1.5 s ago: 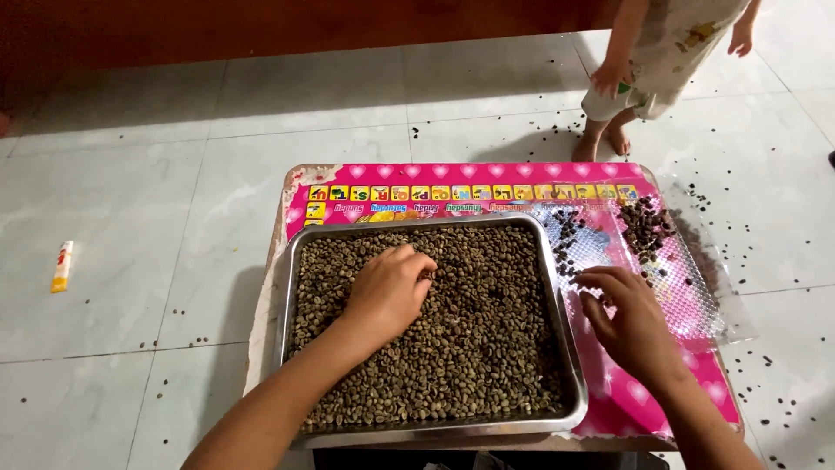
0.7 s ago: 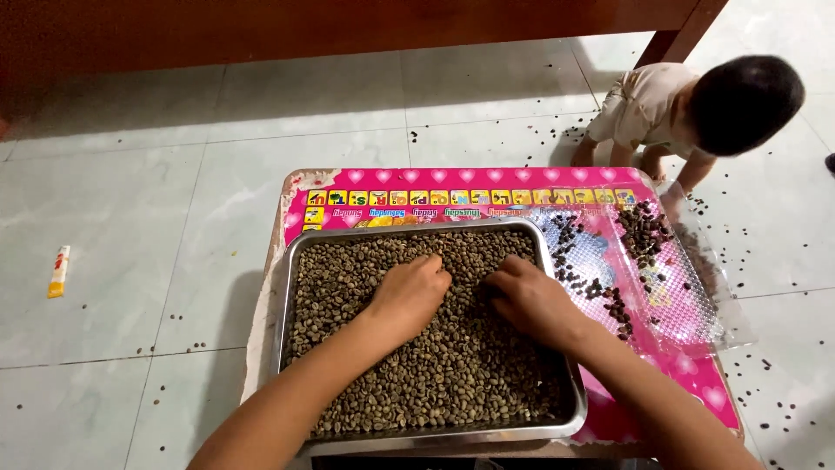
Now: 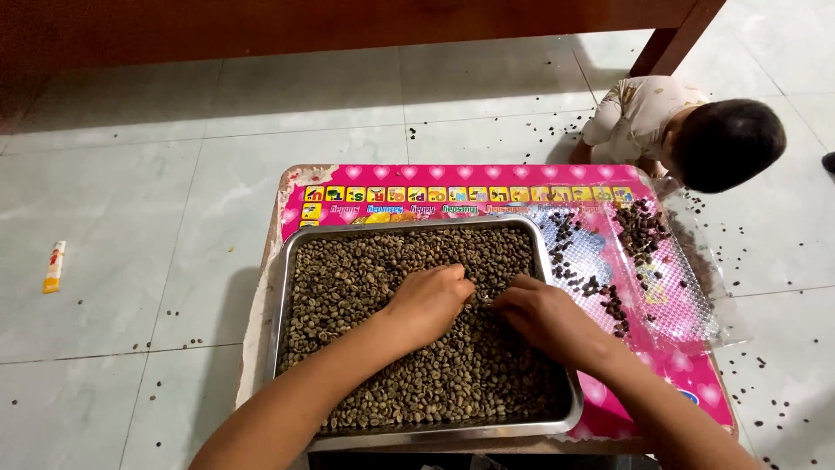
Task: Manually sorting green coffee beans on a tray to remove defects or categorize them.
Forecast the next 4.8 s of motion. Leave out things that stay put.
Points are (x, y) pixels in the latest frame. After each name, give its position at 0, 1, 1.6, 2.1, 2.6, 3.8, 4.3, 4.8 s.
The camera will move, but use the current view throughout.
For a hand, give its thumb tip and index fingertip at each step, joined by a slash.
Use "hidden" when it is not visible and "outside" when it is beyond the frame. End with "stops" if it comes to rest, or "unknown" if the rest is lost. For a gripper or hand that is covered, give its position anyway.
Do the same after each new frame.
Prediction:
left hand: (452, 294)/(457, 299) (479, 307)/(475, 308) (455, 307)/(460, 313) (460, 315)/(458, 316) (436, 313)/(434, 312) (400, 331)/(407, 325) (378, 316)/(389, 319) (347, 322)/(358, 324)
right hand: (506, 314)/(499, 311) (562, 292)/(543, 292) (502, 324)/(500, 322) (516, 324)/(516, 314) (631, 267)/(631, 271) (552, 321)/(536, 305) (490, 307)/(479, 302) (422, 317)/(414, 320)

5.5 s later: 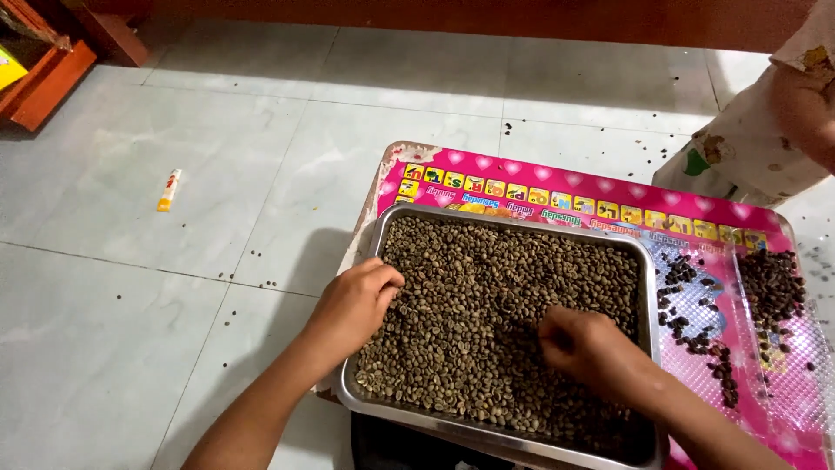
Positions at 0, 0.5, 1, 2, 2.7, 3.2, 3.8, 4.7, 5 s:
left hand: (392, 289)/(399, 286) (419, 268)/(428, 259) (423, 267)/(430, 264) (443, 262)/(453, 264) (468, 285)/(462, 292) (432, 242)/(444, 241) (679, 348)/(679, 307) (447, 283)/(449, 282) (458, 274)/(477, 276)
right hand: (550, 350)/(546, 349) (565, 294)/(543, 302) (551, 266)/(528, 274) (534, 292)/(529, 300) (504, 273)/(496, 264) (535, 269)/(524, 267) (724, 303)/(706, 304) (649, 336)/(649, 331) (648, 344)/(640, 340)

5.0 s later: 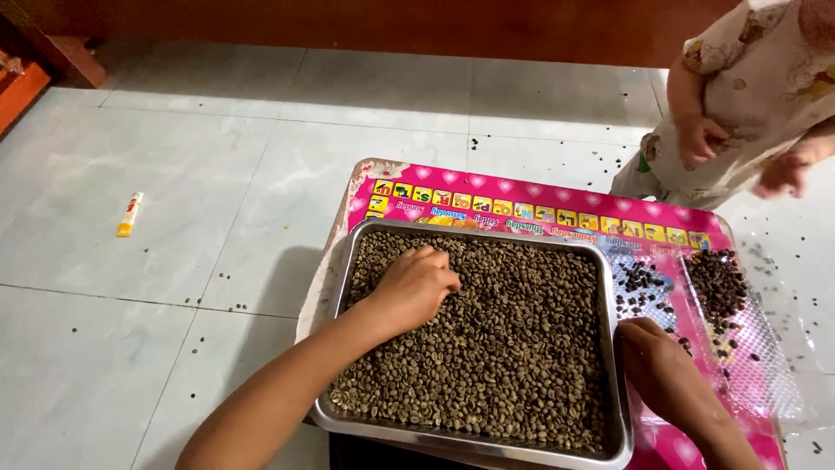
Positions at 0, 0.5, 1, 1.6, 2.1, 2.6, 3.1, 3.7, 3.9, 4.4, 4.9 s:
left hand: (434, 285)/(453, 286) (442, 282)/(444, 281) (421, 285)/(432, 276) (425, 306)/(432, 307) (435, 315)/(439, 314) (457, 313)/(463, 308) (415, 287)/(416, 307) (510, 274)/(516, 281) (625, 277)/(626, 289) (532, 332)/(536, 332) (486, 323)/(489, 319)
right hand: (617, 343)/(610, 340) (581, 334)/(573, 319) (462, 314)/(462, 312) (463, 319)/(460, 313) (520, 304)/(510, 306) (525, 312)/(506, 323) (474, 315)/(470, 312) (551, 314)/(544, 310) (619, 296)/(613, 296) (611, 342)/(600, 333) (545, 334)/(551, 328)

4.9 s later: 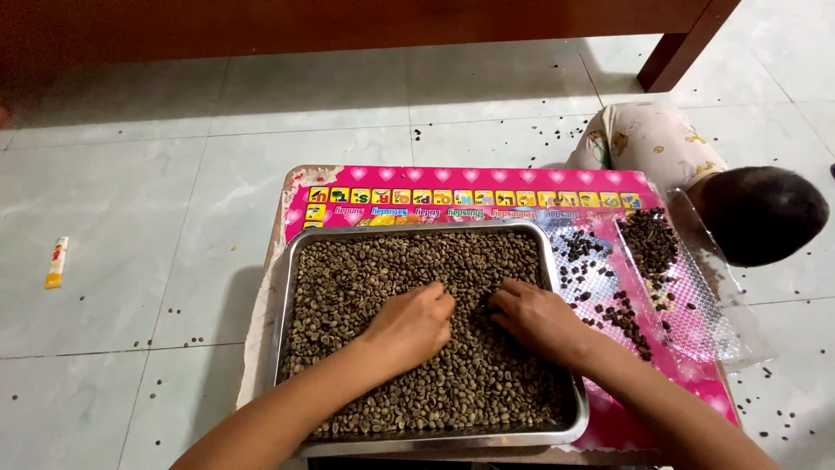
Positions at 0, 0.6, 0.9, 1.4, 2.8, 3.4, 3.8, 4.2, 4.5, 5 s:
left hand: (435, 316)/(439, 311) (461, 378)/(482, 352) (409, 319)/(425, 307) (369, 428)/(366, 354) (337, 424)/(332, 382) (414, 329)/(437, 300) (368, 332)/(379, 315) (368, 336)/(376, 331) (385, 316)/(395, 301) (381, 312)/(376, 310)
right hand: (496, 316)/(501, 309) (526, 304)/(518, 304) (552, 306)/(545, 303) (538, 406)/(524, 333) (525, 401)/(505, 354) (464, 337)/(441, 289) (519, 323)/(502, 304) (515, 329)/(500, 318) (501, 333)/(485, 321) (444, 310)/(432, 308)

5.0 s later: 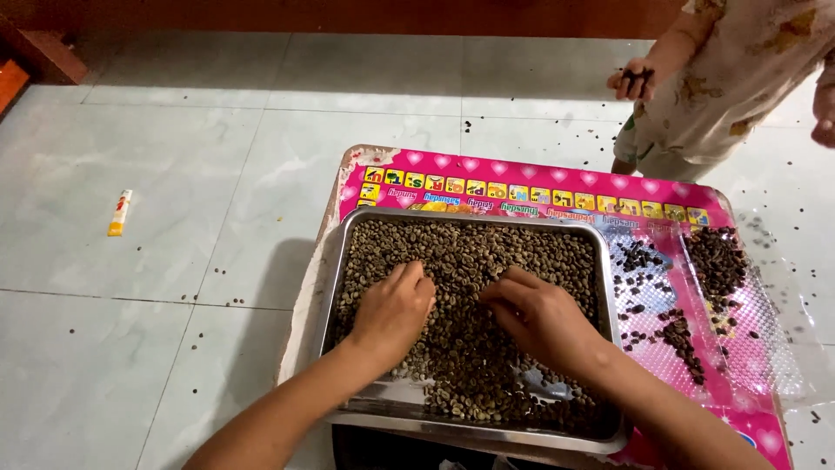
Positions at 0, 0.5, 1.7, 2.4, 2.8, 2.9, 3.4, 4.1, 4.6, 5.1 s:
left hand: (427, 294)/(423, 292) (412, 288)/(412, 284) (432, 329)/(443, 321) (415, 335)/(428, 323) (414, 337)/(427, 325) (413, 337)/(426, 326) (410, 339)/(423, 327) (406, 337)/(419, 322) (473, 264)/(481, 262) (450, 263)/(458, 258)
right hand: (497, 301)/(485, 298) (457, 273)/(459, 278) (730, 303)/(735, 293) (760, 222)/(763, 224) (760, 225)/(750, 223) (757, 234)/(755, 221) (732, 179)/(778, 160) (757, 222)/(745, 188) (541, 250)/(529, 240) (532, 288)/(522, 282)

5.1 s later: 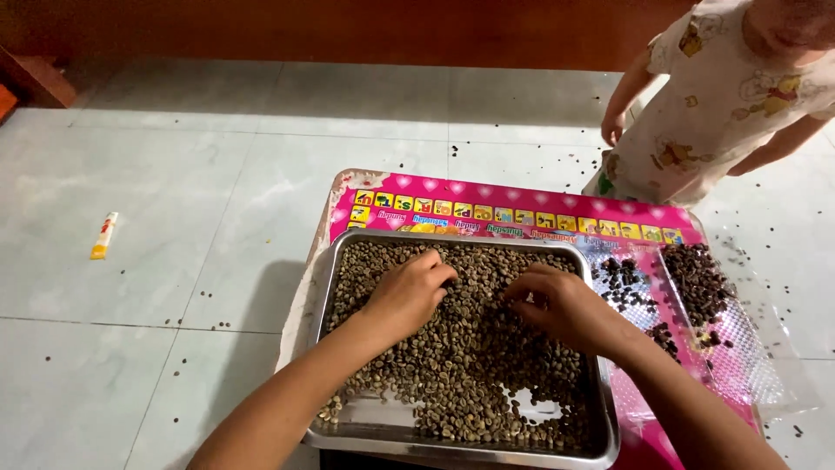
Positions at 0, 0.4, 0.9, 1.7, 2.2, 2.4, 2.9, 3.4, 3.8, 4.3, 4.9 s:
left hand: (439, 284)/(447, 279) (427, 281)/(431, 279) (401, 279)/(415, 283) (432, 315)/(440, 309) (412, 297)/(410, 297) (413, 298)/(417, 296) (411, 275)/(415, 269) (420, 289)/(423, 289) (424, 295)/(423, 292) (424, 294)/(423, 299) (527, 296)/(550, 297)
right hand: (519, 308)/(510, 302) (490, 296)/(480, 291) (513, 282)/(499, 278) (520, 275)/(504, 275) (487, 302)/(474, 299) (449, 300)/(438, 290) (496, 323)/(490, 316) (479, 307)/(469, 302) (456, 328)/(456, 322) (459, 328)/(462, 330) (526, 297)/(504, 297)

